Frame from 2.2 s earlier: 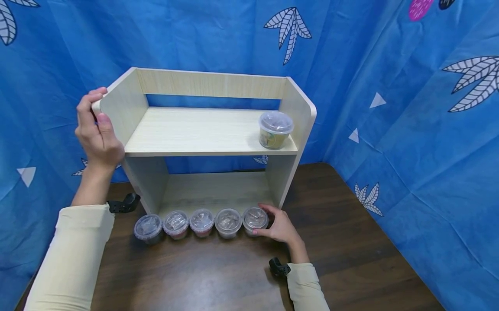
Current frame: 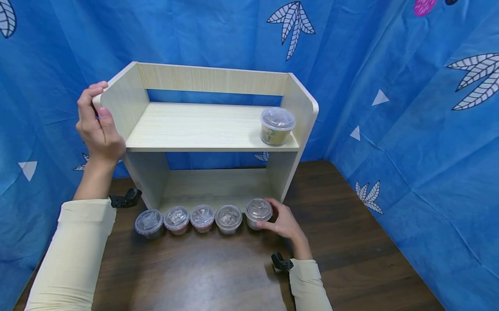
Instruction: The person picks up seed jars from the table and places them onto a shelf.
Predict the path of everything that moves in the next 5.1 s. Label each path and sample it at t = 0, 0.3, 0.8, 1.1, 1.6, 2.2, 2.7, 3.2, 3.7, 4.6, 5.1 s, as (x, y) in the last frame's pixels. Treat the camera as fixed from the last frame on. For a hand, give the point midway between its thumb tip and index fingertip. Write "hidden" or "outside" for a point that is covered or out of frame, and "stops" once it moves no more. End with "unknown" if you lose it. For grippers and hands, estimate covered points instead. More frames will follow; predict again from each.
clear lidded seed jar with pale label: (259, 213) (261, 211) (263, 207) (264, 207) (260, 207) (257, 201) (258, 195) (257, 186) (257, 181) (258, 173) (258, 170)
right hand: (259, 213) (260, 210) (264, 206) (264, 205) (260, 207) (258, 199) (258, 191) (259, 183) (258, 177) (260, 169) (260, 166)

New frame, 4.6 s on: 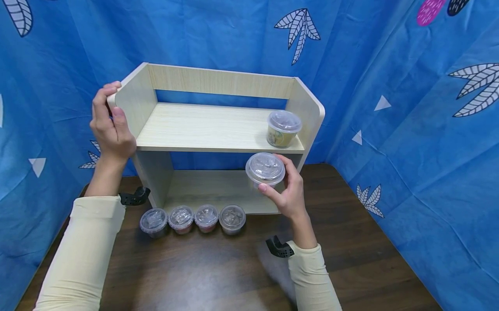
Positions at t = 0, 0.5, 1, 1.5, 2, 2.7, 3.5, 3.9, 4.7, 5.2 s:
clear lidded seed jar with pale label: (265, 174) (265, 170) (265, 168) (265, 164) (265, 160) (264, 153) (263, 149) (264, 148) (259, 144) (257, 142)
right hand: (267, 169) (267, 166) (266, 163) (267, 160) (266, 155) (264, 148) (265, 144) (266, 142) (260, 139) (261, 139)

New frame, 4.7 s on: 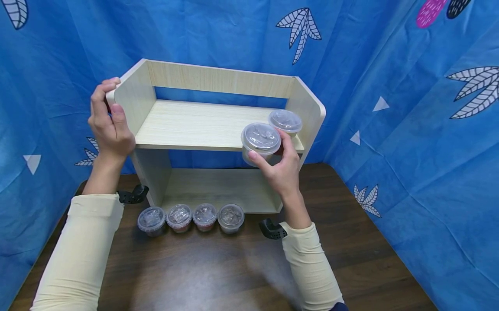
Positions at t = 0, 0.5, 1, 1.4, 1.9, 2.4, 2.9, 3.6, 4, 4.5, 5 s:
clear lidded seed jar with pale label: (260, 143) (259, 142) (257, 139) (254, 139) (251, 137) (248, 135) (248, 133) (247, 131) (246, 130) stops
right hand: (261, 139) (263, 139) (260, 136) (256, 134) (252, 133) (252, 132) (251, 129) (252, 126) stops

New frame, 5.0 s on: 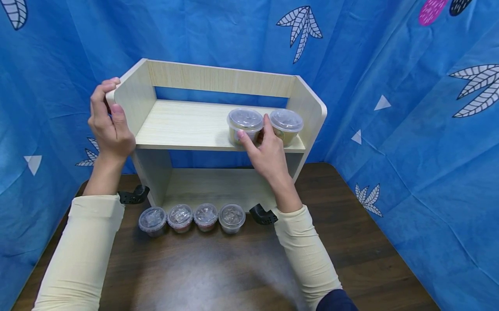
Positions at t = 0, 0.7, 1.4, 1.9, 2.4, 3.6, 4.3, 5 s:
right hand: (252, 123) (251, 121) (252, 121) (254, 127) (256, 137) (268, 154) (263, 162) (258, 171)

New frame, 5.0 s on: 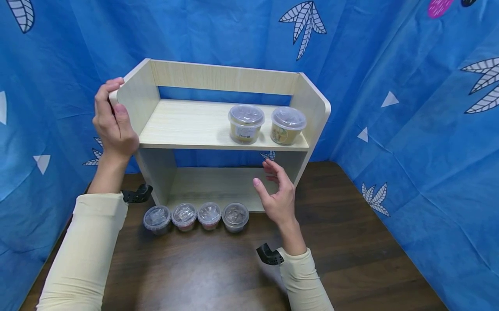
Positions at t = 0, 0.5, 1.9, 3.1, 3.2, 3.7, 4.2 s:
right hand: (260, 170) (257, 181) (249, 195) (239, 212) (239, 213) (237, 218) (236, 219)

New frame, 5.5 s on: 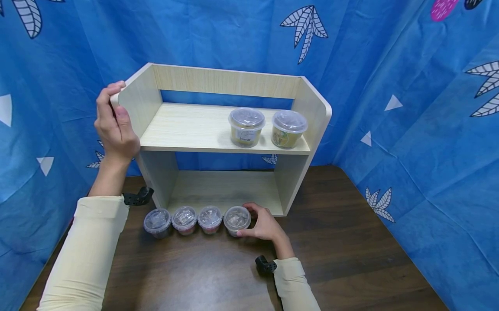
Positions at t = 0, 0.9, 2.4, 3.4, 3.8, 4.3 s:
clear lidded seed jar with brownish contents: (238, 221) (241, 216) (247, 208) (252, 205) stops
right hand: (238, 221) (241, 216) (247, 208) (252, 204) stops

